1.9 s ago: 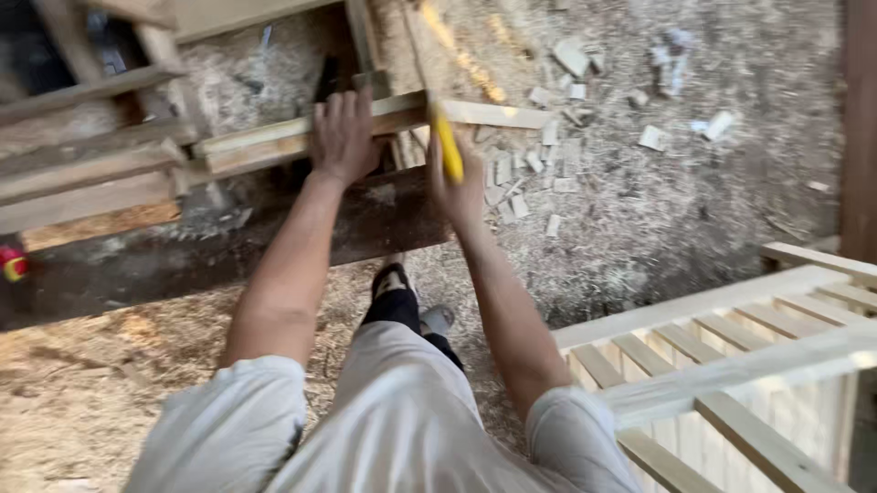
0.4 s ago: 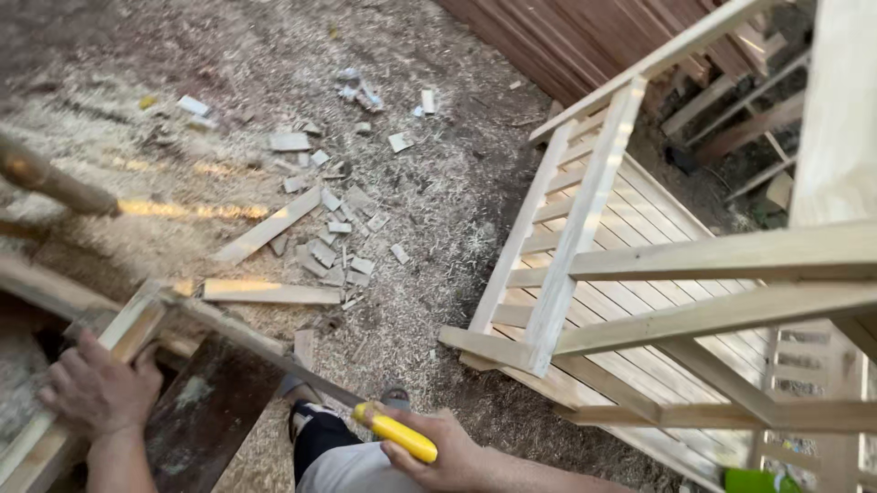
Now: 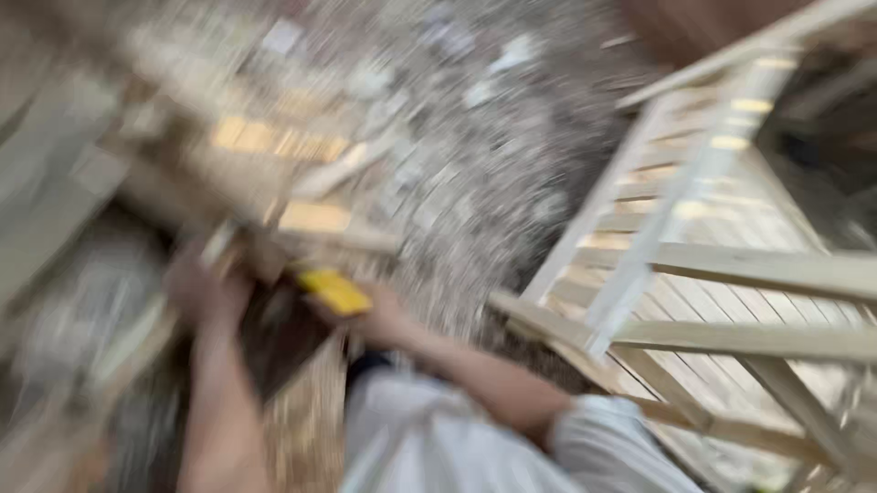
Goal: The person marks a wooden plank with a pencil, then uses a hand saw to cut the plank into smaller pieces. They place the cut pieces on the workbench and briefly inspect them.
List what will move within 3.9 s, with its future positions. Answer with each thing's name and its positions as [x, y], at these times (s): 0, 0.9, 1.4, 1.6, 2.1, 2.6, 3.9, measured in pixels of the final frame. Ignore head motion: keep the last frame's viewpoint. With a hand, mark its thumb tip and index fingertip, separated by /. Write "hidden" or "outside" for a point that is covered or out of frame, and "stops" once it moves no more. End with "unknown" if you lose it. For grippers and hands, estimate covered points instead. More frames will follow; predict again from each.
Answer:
hand saw with yellow handle: [302, 270] [276, 270] [319, 276] [240, 215] [229, 202] [244, 195] [317, 224]
short pale plank with a knot: [158, 322] [168, 329] [176, 320] [172, 322] [173, 311] [168, 309] [205, 261]
left hand: [239, 269]/[206, 243] [236, 289]/[203, 251] [248, 270]/[204, 240] [245, 271]/[205, 238] [244, 262]/[199, 233] [242, 258]/[203, 230] [225, 265]/[170, 247]
right hand: [321, 311]/[325, 290] [292, 309]/[309, 288] [341, 312]/[348, 291] [271, 260]/[282, 241] [253, 235]/[262, 224] [263, 222]/[288, 230] [411, 266]/[423, 298]

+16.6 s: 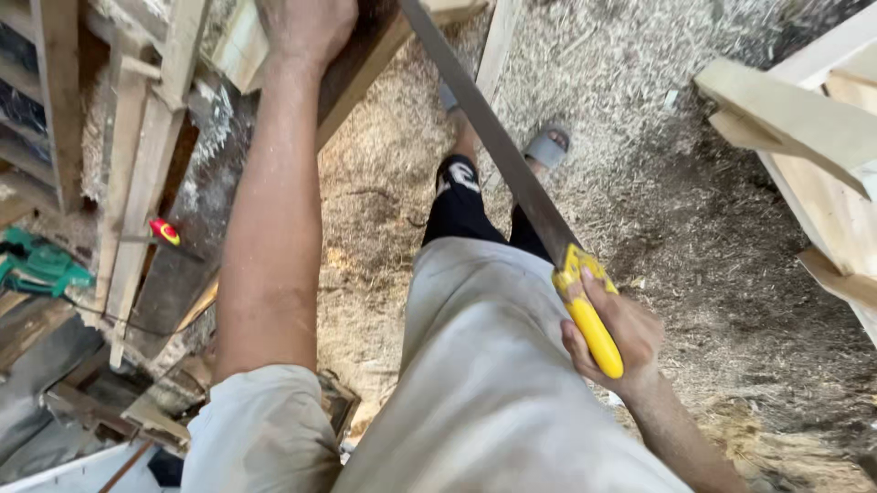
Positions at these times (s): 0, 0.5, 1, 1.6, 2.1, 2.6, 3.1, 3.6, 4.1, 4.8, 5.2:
hand saw with yellow handle: [521, 185] [501, 110] [681, 105] outside outside stops
short pale plank with a knot: [249, 41] outside outside [262, 183] [224, 188] [199, 182] stops
long pale wooden plank: [144, 205] [144, 205] [144, 205] [144, 205] [144, 205] [144, 205] [144, 205] [144, 205] [128, 245] [156, 259] [166, 253]
dark metal try square: [162, 246] [162, 246] [162, 246] [162, 246] [162, 246] [140, 228] [149, 167] outside outside hidden hidden
red and yellow tape measure: [164, 231] [164, 231] [164, 231] [164, 231] [164, 231] [164, 231] [138, 185] outside outside stops
right hand: [560, 301]/[578, 262] [516, 179]/[530, 136] [752, 232]/[856, 215] outside [299, 175]/[233, 104] [212, 122]/[151, 87] [196, 119]/[152, 78] [205, 118]/[152, 77] [199, 96]/[170, 54] [208, 155]/[206, 124] [227, 146]/[233, 110]

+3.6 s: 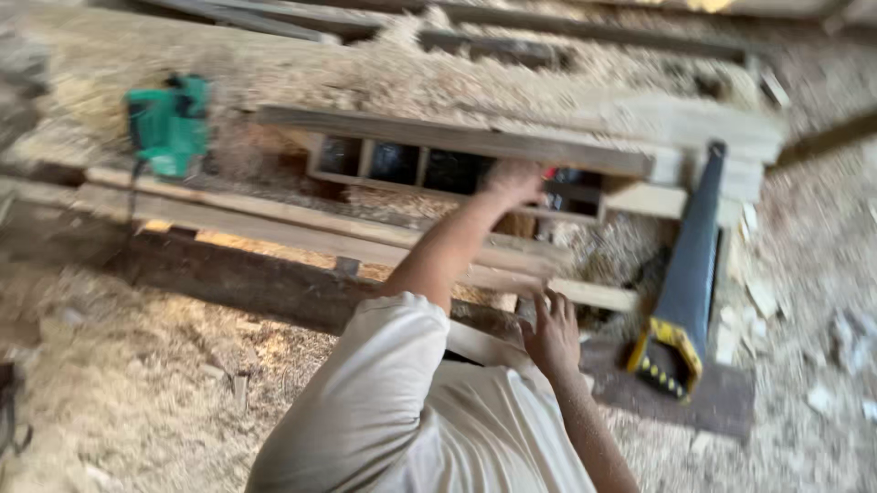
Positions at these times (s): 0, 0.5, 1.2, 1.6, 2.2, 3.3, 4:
long pale wooden plank: [308, 241] [303, 254] [359, 319] [376, 325] [386, 321] [389, 321] [399, 323]
dark metal try square: [555, 189] [527, 196] hidden hidden hidden hidden hidden
left hand: [551, 203]/[556, 152] [429, 292]/[431, 250] [436, 357]/[442, 342] [439, 351]/[459, 341] [440, 351]/[455, 346] [474, 380]/[481, 358] [543, 405]/[538, 381]
right hand: [523, 325]/[537, 290] [531, 312]/[545, 287] [592, 406]/[587, 379] [597, 409]/[595, 384] [590, 412]/[590, 391] [591, 407]/[588, 386] [591, 410]/[594, 391]

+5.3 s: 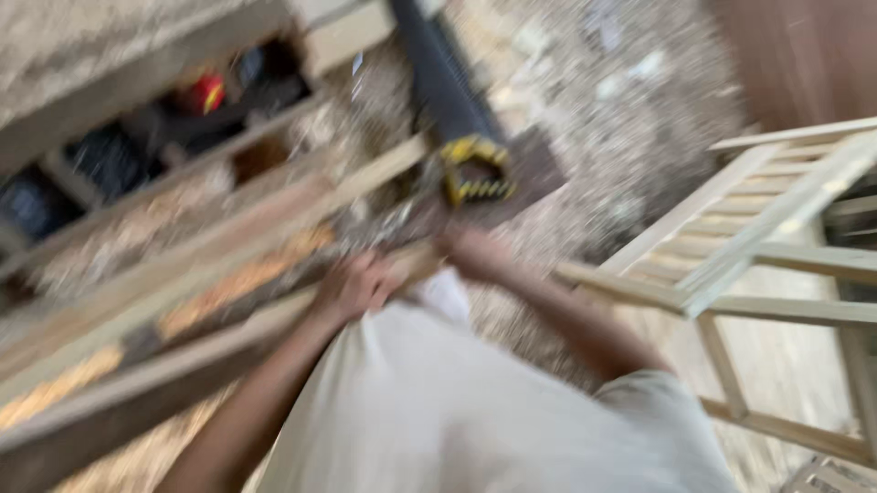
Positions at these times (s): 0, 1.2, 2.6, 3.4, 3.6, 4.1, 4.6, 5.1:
short pale plank with a knot: [305, 276] [305, 276] [355, 290] [359, 235] stops
long pale wooden plank: [226, 342] [233, 349] [177, 351] [209, 348] [210, 345] [219, 348] [228, 346] [215, 349]
yellow pencil: hidden [412, 297] hidden [451, 230] [456, 239] stops
left hand: [395, 283]/[392, 266] [391, 289]/[384, 269] [344, 283]/[327, 257] [380, 281]/[381, 264] [380, 278]/[382, 268] [383, 282]/[382, 274] [383, 283]/[382, 275] [380, 307]/[364, 280]
right hand: [446, 256]/[438, 246] [425, 307]/[430, 305] [404, 275]/[395, 243] [441, 253]/[444, 247] stops

